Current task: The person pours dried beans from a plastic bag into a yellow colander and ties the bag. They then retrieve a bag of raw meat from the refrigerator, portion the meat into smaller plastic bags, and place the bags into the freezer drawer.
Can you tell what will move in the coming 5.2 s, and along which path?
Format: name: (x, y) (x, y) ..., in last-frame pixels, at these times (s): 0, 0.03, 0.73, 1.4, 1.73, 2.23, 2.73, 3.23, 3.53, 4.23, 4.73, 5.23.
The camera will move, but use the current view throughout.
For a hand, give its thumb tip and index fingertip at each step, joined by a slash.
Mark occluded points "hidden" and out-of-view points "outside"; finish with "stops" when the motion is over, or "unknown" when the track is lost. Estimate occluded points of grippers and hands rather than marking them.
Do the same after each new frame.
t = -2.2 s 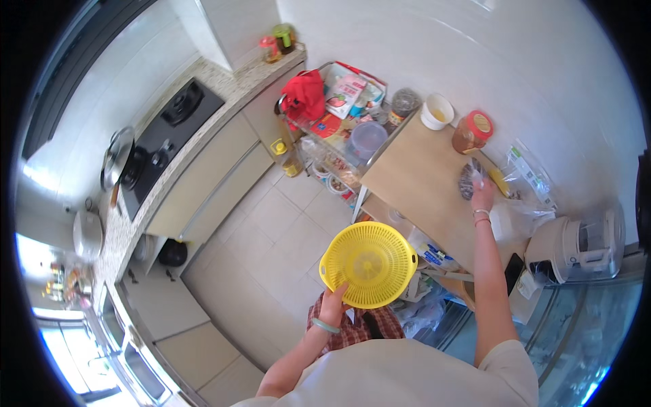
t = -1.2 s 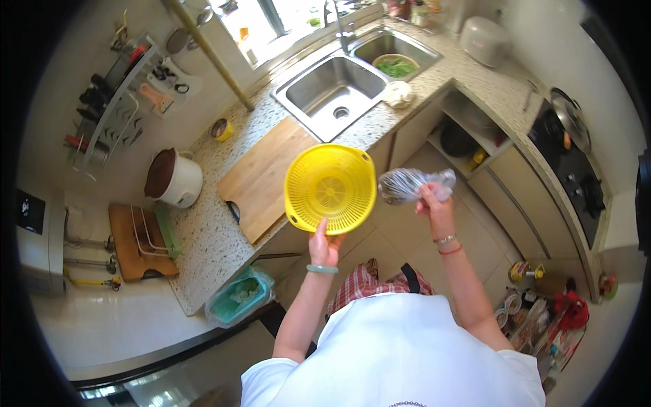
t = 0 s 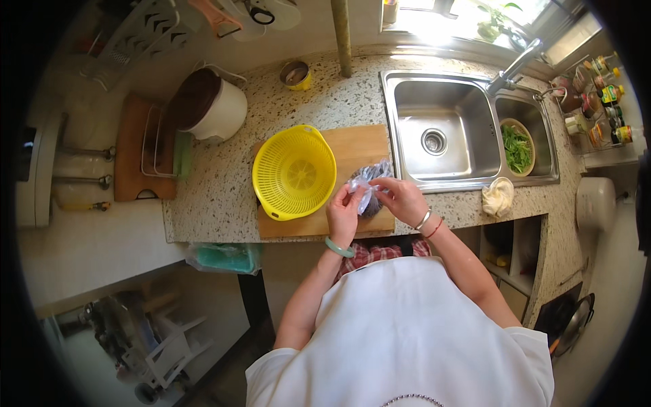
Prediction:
clear plastic bag of dried beans: (370, 191) (371, 190) (370, 187) (371, 189) (371, 189) (368, 186) (362, 193) (367, 192) (373, 192) (377, 203) (319, 190) (321, 192)
left hand: (362, 191)/(362, 187) (361, 190)/(361, 185) (367, 195)/(361, 178) (344, 198)/(347, 189) (358, 198)/(354, 189) (333, 202)/(333, 205) (340, 212)/(336, 198) (349, 212)/(353, 212) (333, 192)/(341, 187) (354, 204)/(358, 202) (288, 183)/(301, 172) (298, 181)/(313, 171)
right hand: (377, 194)/(375, 185) (377, 194)/(376, 185) (375, 194)/(377, 188) (403, 170)/(403, 166) (389, 180)/(397, 171) (390, 188)/(391, 181) (377, 193)/(377, 169) (398, 173)/(389, 171) (399, 192)/(397, 183) (395, 177)/(396, 187) (334, 153)/(339, 174) (332, 143)/(329, 153)

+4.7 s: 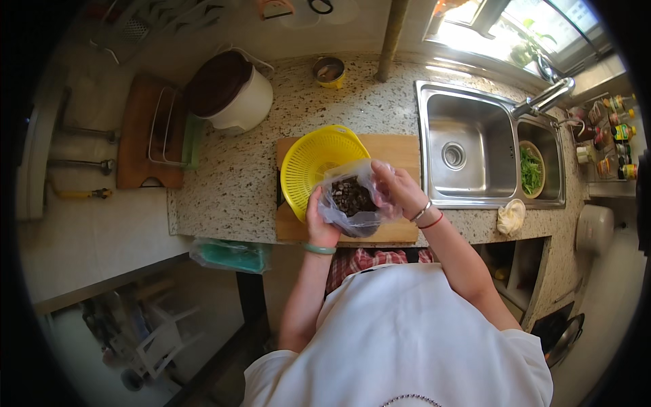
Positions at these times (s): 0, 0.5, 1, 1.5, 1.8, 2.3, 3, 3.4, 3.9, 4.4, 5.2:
clear plastic bag of dried beans: (353, 199) (353, 201) (355, 204) (362, 206) (360, 206) (361, 205) (364, 204) (363, 204) (359, 200) (365, 199) (408, 190)
left hand: (318, 188)/(332, 177) (326, 185)/(342, 177) (330, 193)/(354, 188) (343, 191)/(362, 185) (340, 193)/(360, 187) (335, 196)/(357, 188) (341, 191)/(360, 183) (340, 192)/(360, 184) (334, 194)/(352, 186) (342, 192)/(358, 184) (369, 206)/(366, 188)
right hand: (376, 164)/(378, 186) (369, 151)/(367, 162) (371, 163)/(366, 169) (376, 163)/(372, 169) (373, 161)/(373, 171) (373, 159)/(368, 168) (377, 163)/(369, 171) (374, 164)/(359, 167) (370, 166)/(370, 175) (372, 170)/(371, 178) (444, 176)/(441, 162)

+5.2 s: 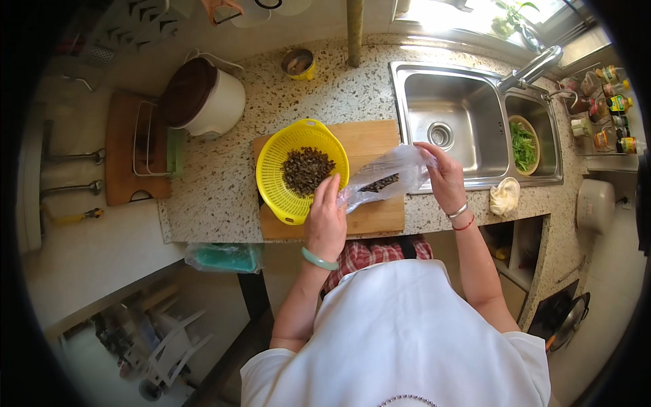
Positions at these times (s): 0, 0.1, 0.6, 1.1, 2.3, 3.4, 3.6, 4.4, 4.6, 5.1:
clear plastic bag of dried beans: (384, 178) (386, 179) (397, 187) (404, 186) (413, 178) (406, 199) (408, 202) (390, 155) (395, 151) (401, 166)
left hand: (344, 198)/(340, 180) (339, 207)/(334, 198) (369, 193)/(375, 194) (395, 190)/(396, 155) (388, 186)/(389, 180) (391, 179)/(424, 192) (401, 181)/(425, 187) (399, 145)/(417, 150) (412, 155)/(420, 160) (377, 176)/(376, 171)
right hand: (424, 160)/(419, 145) (429, 161)/(426, 148) (437, 178)/(435, 163) (419, 202)/(417, 168) (428, 170)/(418, 165) (418, 212)/(416, 208) (416, 218)/(411, 210) (443, 180)/(428, 169) (402, 195)/(389, 182) (395, 203)/(396, 193)

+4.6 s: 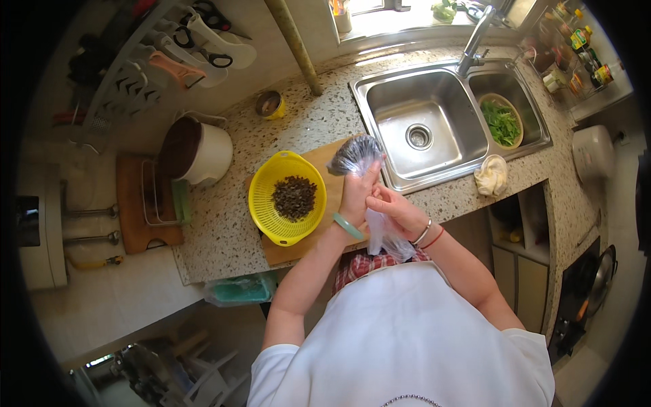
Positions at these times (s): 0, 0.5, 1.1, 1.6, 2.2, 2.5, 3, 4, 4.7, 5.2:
clear plastic bag of dried beans: (357, 160) (371, 173) (368, 195) (369, 202) (363, 196) (365, 194) (363, 200) (367, 204) (369, 205) (378, 191)
left hand: (372, 159)/(384, 162) (354, 188)/(353, 184) (381, 210)/(394, 206) (373, 213)/(380, 217) (370, 206)/(373, 205) (368, 211)/(366, 206) (367, 207)/(371, 205) (371, 209)/(376, 212) (376, 211)/(380, 213) (377, 220)/(375, 212)
right hand: (370, 197)/(361, 189) (369, 207)/(368, 198) (382, 196)/(381, 197) (383, 206)/(384, 209) (383, 200)/(388, 196) (369, 213)/(377, 211) (376, 214)/(385, 207) (379, 216)/(380, 222) (384, 210)/(387, 215) (381, 194)/(375, 205)

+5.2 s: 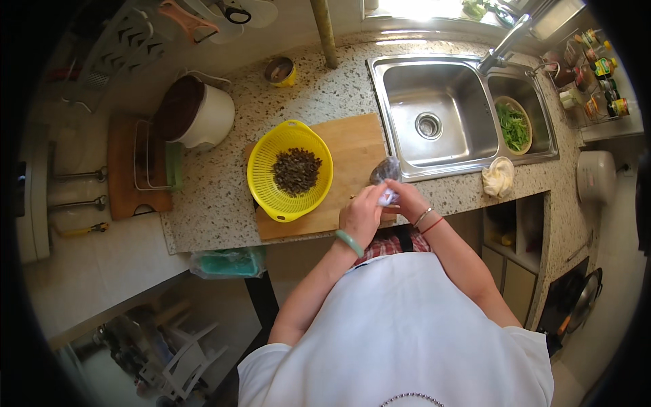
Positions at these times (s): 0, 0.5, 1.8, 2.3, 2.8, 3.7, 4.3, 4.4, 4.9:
clear plastic bag of dried beans: (386, 175) (386, 163) (368, 166) (357, 157) (375, 176) (382, 190) (376, 184) stops
left hand: (382, 205)/(381, 196) (371, 168)/(394, 192) (359, 170)/(353, 164) (362, 171)/(355, 167) (368, 187)/(372, 184) (374, 191)/(374, 187) (371, 192)/(360, 183) (371, 195)/(360, 185) (364, 196)/(358, 192)
right hand: (387, 178)/(379, 189) (391, 170)/(388, 189) (378, 188)/(379, 184) (375, 196)/(373, 189) (383, 174)/(388, 170) (393, 159)/(394, 161) (376, 190)/(380, 192) stops

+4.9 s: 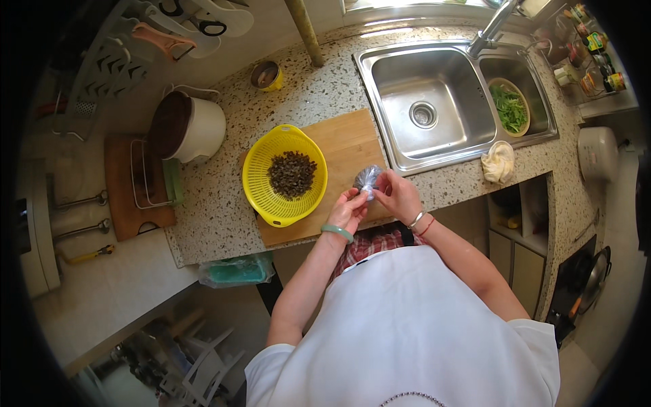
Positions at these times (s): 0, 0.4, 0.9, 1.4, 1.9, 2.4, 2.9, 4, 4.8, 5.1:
clear plastic bag of dried beans: (368, 181) (366, 181) (368, 183) (374, 186) (363, 195) (326, 242) (263, 320) (191, 351) (147, 296) (146, 288)
left hand: (363, 193)/(356, 190) (365, 194)/(354, 188) (372, 202)/(367, 186) (374, 199)/(375, 188) (373, 209)/(370, 188) (342, 247)/(326, 231) (277, 317)/(256, 308) (189, 356)/(185, 349) (142, 295)/(142, 291) (141, 284)/(141, 282)
right hand: (374, 190)/(378, 186) (371, 195)/(374, 192) (371, 194)/(377, 193) (379, 195)/(387, 195) (369, 207)/(375, 205) (333, 251)/(334, 248) (263, 328)/(264, 324) (167, 342)/(171, 343) (154, 281)/(152, 278) (157, 282)/(155, 276)

